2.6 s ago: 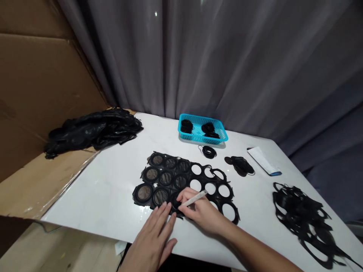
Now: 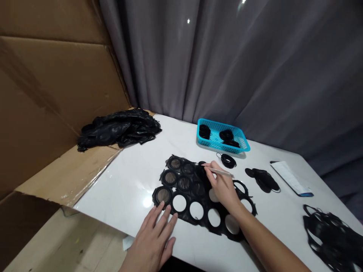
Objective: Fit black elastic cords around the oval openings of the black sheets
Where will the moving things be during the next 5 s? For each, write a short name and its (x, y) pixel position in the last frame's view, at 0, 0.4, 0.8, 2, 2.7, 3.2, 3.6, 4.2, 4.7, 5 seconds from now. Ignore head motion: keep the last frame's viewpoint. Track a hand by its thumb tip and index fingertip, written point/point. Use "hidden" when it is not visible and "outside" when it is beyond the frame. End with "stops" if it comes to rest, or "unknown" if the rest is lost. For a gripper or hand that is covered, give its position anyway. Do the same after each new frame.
white pen-shaped picking tool: (220, 172) (178, 193) (176, 194) (198, 160) (181, 174) (181, 175) (189, 160) (197, 181) (191, 192) (221, 162)
bunch of thin black rubber discs: (201, 169) (160, 197) (159, 197) (182, 164) (166, 175) (166, 176) (175, 162) (182, 181) (181, 182) (206, 159)
left hand: (170, 232)/(178, 215) (160, 229)/(166, 212) (158, 230)/(165, 212) (160, 222)/(167, 210) (165, 200)/(169, 186) (165, 199)/(168, 185) (165, 199)/(169, 186) (175, 204)/(183, 190) (173, 205)/(183, 192) (175, 202)/(182, 192)
right hand: (202, 171)/(198, 174) (165, 199)/(166, 205) (163, 200)/(164, 205) (184, 160)/(182, 165) (170, 180)/(174, 184) (170, 180)/(172, 184) (181, 162)/(177, 165) (186, 183)/(185, 188) (184, 189)/(183, 193) (207, 162)/(203, 165)

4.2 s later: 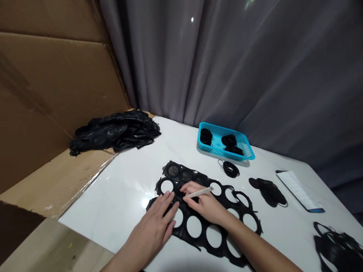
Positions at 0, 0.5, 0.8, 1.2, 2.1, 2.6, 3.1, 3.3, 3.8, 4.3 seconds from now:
white pen-shaped picking tool: (198, 193) (191, 205) (224, 173) (217, 198) (210, 205) (215, 180) (213, 176) (213, 176) (226, 166) (196, 172)
bunch of thin black rubber discs: (181, 193) (180, 194) (208, 168) (199, 197) (199, 187) (199, 176) (198, 175) (198, 175) (212, 164) (183, 171)
left hand: (172, 218)/(181, 203) (171, 219)/(182, 205) (173, 217)/(180, 205) (188, 221)/(201, 207) (185, 223)/(200, 210) (181, 207)/(182, 182) (191, 209)/(198, 190) (192, 208)/(199, 190) (190, 209)/(199, 189) (180, 203)/(184, 185)
right hand: (186, 196)/(184, 201) (183, 202)/(181, 207) (209, 172)/(205, 175) (204, 201)/(203, 206) (208, 194)/(203, 196) (203, 181)/(204, 185) (202, 181)/(203, 185) (203, 181)/(204, 184) (215, 164)/(210, 166) (186, 177)/(186, 180)

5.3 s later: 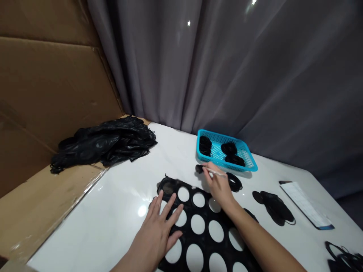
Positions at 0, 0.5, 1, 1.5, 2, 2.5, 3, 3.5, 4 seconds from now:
white pen-shaped picking tool: (216, 172) (182, 183) (180, 183) (267, 221) outside outside outside (278, 214) (275, 220)
bunch of thin black rubber discs: (200, 168) (164, 185) (163, 185) (236, 214) (346, 257) hidden hidden hidden hidden
left hand: (179, 229)/(184, 206) (171, 221)/(168, 199) (171, 221)/(168, 199) (169, 218)/(168, 199) (173, 206)/(170, 194) (239, 205)/(237, 200) (255, 197)/(258, 194) (250, 241)/(258, 227) (247, 241)/(255, 226)
right hand: (202, 171)/(197, 171) (169, 190)/(169, 193) (169, 192)/(171, 195) (173, 181)/(171, 184) outside outside (338, 244)/(333, 247) (259, 213)/(260, 216) (257, 216)/(257, 220)

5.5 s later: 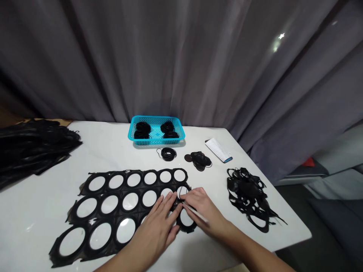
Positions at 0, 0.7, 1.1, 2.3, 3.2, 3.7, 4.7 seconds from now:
white pen-shaped picking tool: (195, 212) (222, 175) (211, 222) (197, 221) (190, 230) (201, 187) (183, 204)
bunch of thin black elastic rings: (182, 193) (209, 171) (190, 216) (174, 221) (169, 226) (188, 187) (165, 199)
left hand: (173, 222)/(185, 204) (175, 225)/(184, 208) (177, 250)/(187, 230) (162, 261)/(169, 239) (158, 263)/(169, 240) (156, 265)/(169, 243) (160, 230)/(168, 209)
right hand: (185, 206)/(180, 207) (211, 175)/(209, 179) (195, 224)/(195, 231) (181, 222)/(180, 228) (174, 233)/(174, 241) (192, 187)/(190, 191) (169, 206)/(171, 212)

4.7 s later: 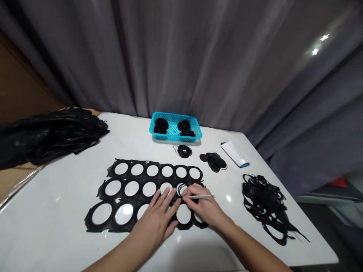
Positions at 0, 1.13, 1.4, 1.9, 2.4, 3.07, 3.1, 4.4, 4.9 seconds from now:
white pen-shaped picking tool: (199, 197) (197, 168) (195, 170) (189, 169) (183, 167) (174, 181) (175, 185) (180, 193) (178, 208)
bunch of thin black elastic rings: (181, 190) (183, 169) (179, 171) (173, 170) (167, 169) (165, 173) (165, 173) (164, 192) (165, 191)
left hand: (174, 217)/(183, 200) (179, 206)/(183, 189) (178, 206)/(182, 189) (176, 208)/(183, 191) (164, 199)/(165, 180) (163, 200)/(166, 182) (163, 200)/(166, 182) (160, 224)/(167, 203) (160, 224)/(168, 203)
right hand: (185, 197)/(186, 203) (188, 169)/(189, 173) (183, 174)/(185, 178) unknown

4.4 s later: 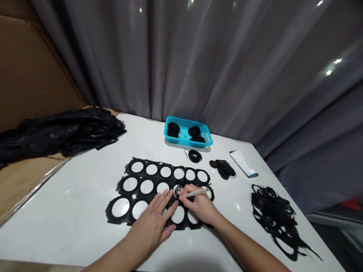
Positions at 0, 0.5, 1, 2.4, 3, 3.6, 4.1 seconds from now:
white pen-shaped picking tool: (193, 193) (191, 208) (209, 178) (195, 235) (179, 214) (178, 224) (185, 185)
bunch of thin black elastic rings: (178, 191) (178, 191) (192, 175) (178, 214) (159, 216) (158, 219) (177, 179)
left hand: (172, 221)/(180, 201) (172, 221)/(181, 202) (171, 228)/(179, 207) (166, 250)/(176, 230) (152, 254)/(158, 231) (150, 256)/(158, 232) (148, 256)/(158, 236)
right hand: (181, 197)/(182, 201) (179, 203)/(178, 207) (200, 173)/(201, 178) (190, 215)/(184, 216) (166, 218)/(166, 224) (163, 226)/(163, 235) (179, 184)/(178, 189)

